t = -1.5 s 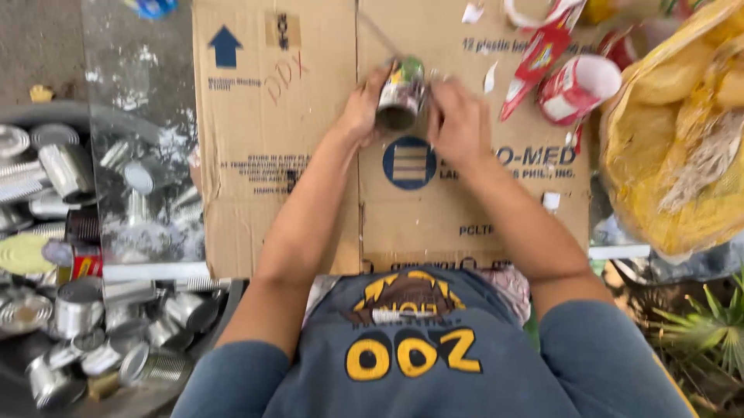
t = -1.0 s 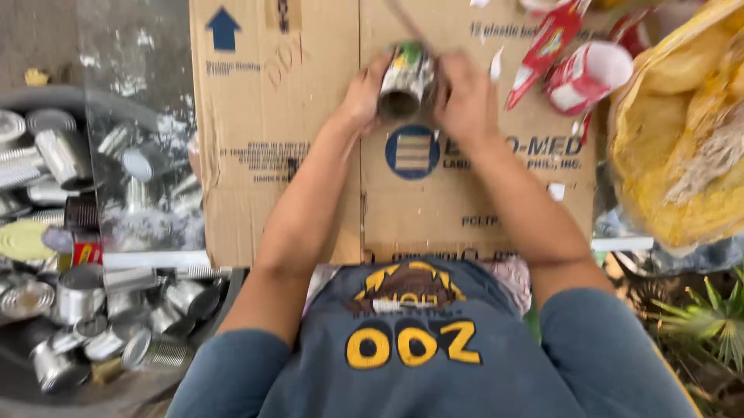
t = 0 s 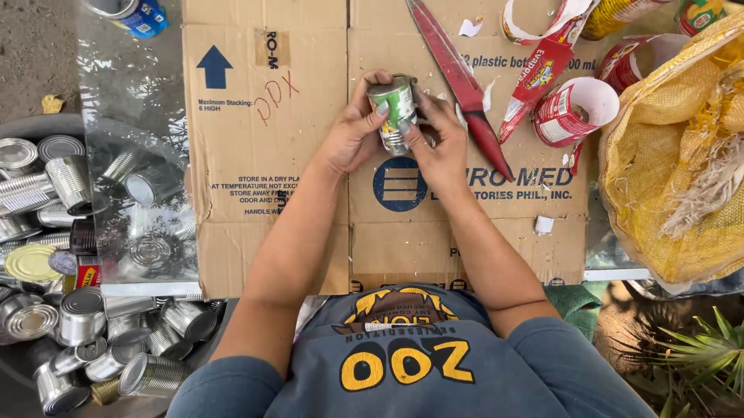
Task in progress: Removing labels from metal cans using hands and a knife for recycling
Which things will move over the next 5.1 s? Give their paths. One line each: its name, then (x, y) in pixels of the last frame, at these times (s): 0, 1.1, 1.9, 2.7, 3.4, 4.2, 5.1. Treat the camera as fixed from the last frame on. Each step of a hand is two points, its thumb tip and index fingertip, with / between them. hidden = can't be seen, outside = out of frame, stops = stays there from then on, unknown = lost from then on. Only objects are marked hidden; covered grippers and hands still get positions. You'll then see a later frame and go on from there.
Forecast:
small tin can with green label: (394, 115) (396, 122) (396, 122) (395, 121) (394, 133) (392, 116) (390, 119)
red kitchen knife: (464, 93) (464, 93) (464, 93) (464, 93) (463, 91) (451, 91) (418, 102)
left hand: (392, 117)/(386, 79) (396, 122)/(393, 85) (398, 124)/(394, 87) (395, 119)/(392, 86) (398, 112)/(404, 104) (389, 102)/(399, 115) (392, 101)/(399, 123)
right hand: (403, 131)/(413, 92) (419, 129)/(418, 112) (413, 130)/(416, 115) (416, 127)/(416, 120) (449, 102)/(448, 88) (452, 106)/(454, 122) (432, 117)/(437, 120)

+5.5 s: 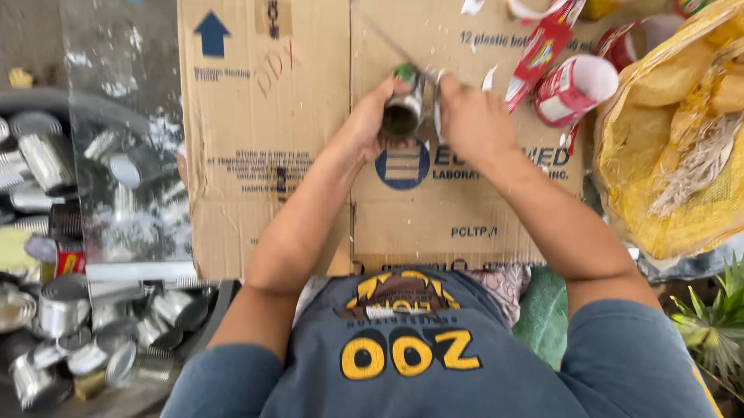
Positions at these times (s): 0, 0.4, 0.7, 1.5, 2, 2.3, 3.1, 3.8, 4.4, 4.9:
small tin can with green label: (402, 103) (408, 111) (412, 110) (419, 121) stops
red kitchen knife: (427, 73) (474, 74) (469, 77) (483, 79) stops
left hand: (408, 85)/(413, 102) (410, 113)/(418, 116) (420, 108)/(420, 95) (420, 117)/(423, 106) (421, 125)/(424, 108) (422, 126)/(426, 109) (422, 128)/(425, 109) (420, 124)/(424, 107) stops
right hand: (446, 109)/(450, 107) (470, 87)/(477, 84) (459, 87)/(461, 66) (486, 95)/(465, 108) (455, 100)/(447, 89) (446, 109)/(447, 95) (445, 116)/(446, 95) (444, 110)/(447, 93) (441, 117)/(447, 89) (443, 121)/(449, 87)

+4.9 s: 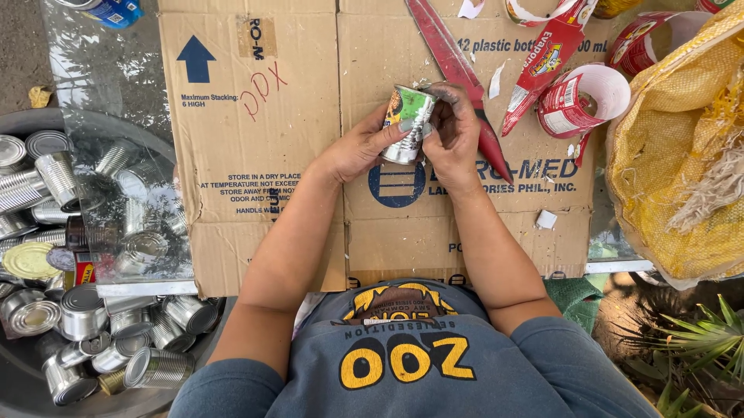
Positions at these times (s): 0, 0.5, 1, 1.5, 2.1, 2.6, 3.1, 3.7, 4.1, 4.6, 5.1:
small tin can with green label: (407, 124) (407, 124) (406, 124) (400, 109) (405, 117) (406, 118) (402, 111) (406, 120) (397, 99) (395, 114) (393, 115)
left hand: (405, 126)/(410, 104) (406, 126)/(411, 103) (407, 125)/(410, 103) (405, 119)/(404, 85) (419, 140)/(414, 105) (412, 131)/(418, 99) (394, 109)/(400, 84) (393, 122)/(412, 95) (401, 128)/(390, 72) (404, 127)/(398, 88) (399, 125)/(395, 91)
right hand: (426, 129)/(430, 93) (426, 128)/(431, 91) (425, 130)/(431, 91) (450, 112)/(449, 97) (426, 125)/(423, 127) (429, 123)/(429, 124) (414, 122)/(430, 100) (406, 133)/(423, 87) (417, 122)/(432, 91) (412, 131)/(416, 103) (418, 128)/(414, 109)

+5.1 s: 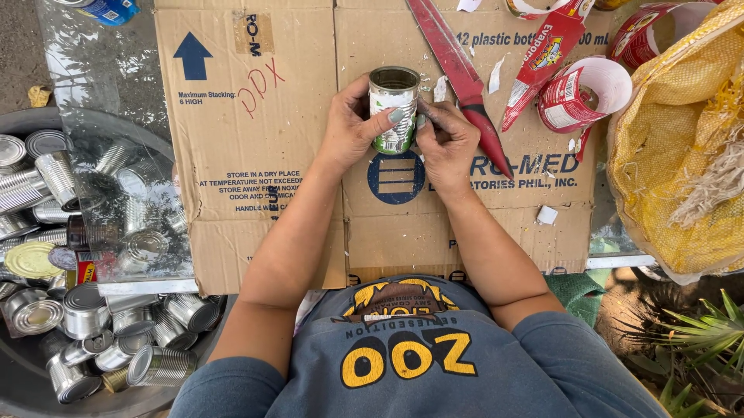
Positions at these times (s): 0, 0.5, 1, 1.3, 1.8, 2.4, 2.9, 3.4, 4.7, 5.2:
small tin can with green label: (393, 109) (393, 106) (399, 110) (395, 106) (400, 111) (400, 113) (403, 112) (396, 107) (375, 93) (394, 110)
left hand: (399, 120)/(395, 84) (404, 115)/(395, 81) (409, 119)/(401, 80) (406, 111)/(398, 78) (410, 117)/(403, 84) (404, 107)/(403, 95) (398, 100)/(405, 92) (403, 114)/(399, 79) (369, 97)/(375, 42) (396, 123)/(391, 44)
right hand: (419, 123)/(415, 103) (426, 118)/(427, 97) (421, 120)/(423, 110) (424, 117)/(428, 110) (428, 119)/(427, 114) (428, 114)/(426, 114) (435, 113)/(432, 113) (434, 117)/(435, 112) (433, 104)/(444, 86) (404, 123)/(420, 84)

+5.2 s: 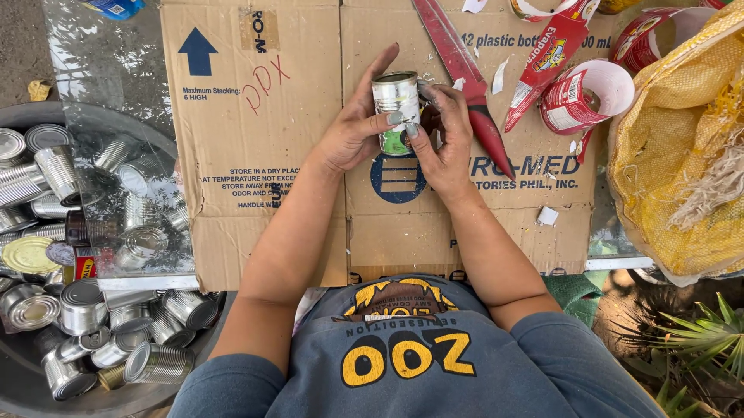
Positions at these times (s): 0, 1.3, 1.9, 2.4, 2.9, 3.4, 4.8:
small tin can with green label: (396, 113) (396, 71) (417, 67) (413, 71) (416, 73) (414, 69) (410, 67)
red kitchen knife: (471, 85) (480, 66) (460, 69) (419, 78) (431, 78) (436, 67) (417, 66)
left hand: (399, 126)/(394, 48) (373, 49)/(410, 51) (397, 45)/(409, 42) (402, 43)/(415, 52) (398, 54)/(416, 57) (400, 51)/(419, 53) (395, 42)/(406, 52)
right hand: (406, 126)/(423, 87) (485, 115)/(504, 65) (460, 94)/(461, 99) (436, 101)/(437, 98) (443, 101)/(443, 91) (451, 93)/(452, 81) (440, 92)/(440, 80)

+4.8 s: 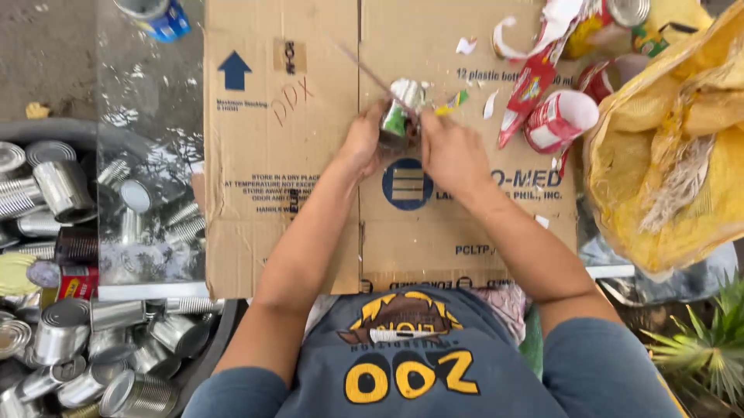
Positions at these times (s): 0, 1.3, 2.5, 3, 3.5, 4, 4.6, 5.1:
red kitchen knife: (409, 111) (422, 109) (416, 109) (436, 111) (415, 128) (417, 118) (427, 117) (427, 119)
left hand: (389, 95)/(395, 104) (381, 108)/(386, 116) (386, 112)/(397, 115) (396, 114)/(400, 119) (382, 112)/(373, 113) (380, 112)/(379, 111) (383, 118)/(389, 117) (382, 114)/(392, 113)
right hand: (427, 133)/(427, 124) (436, 133)/(439, 129) (443, 137)/(443, 124) (442, 128)/(445, 116) (431, 151)/(432, 149) (437, 141)/(438, 133) (443, 135)/(445, 128) (443, 135)/(446, 126)

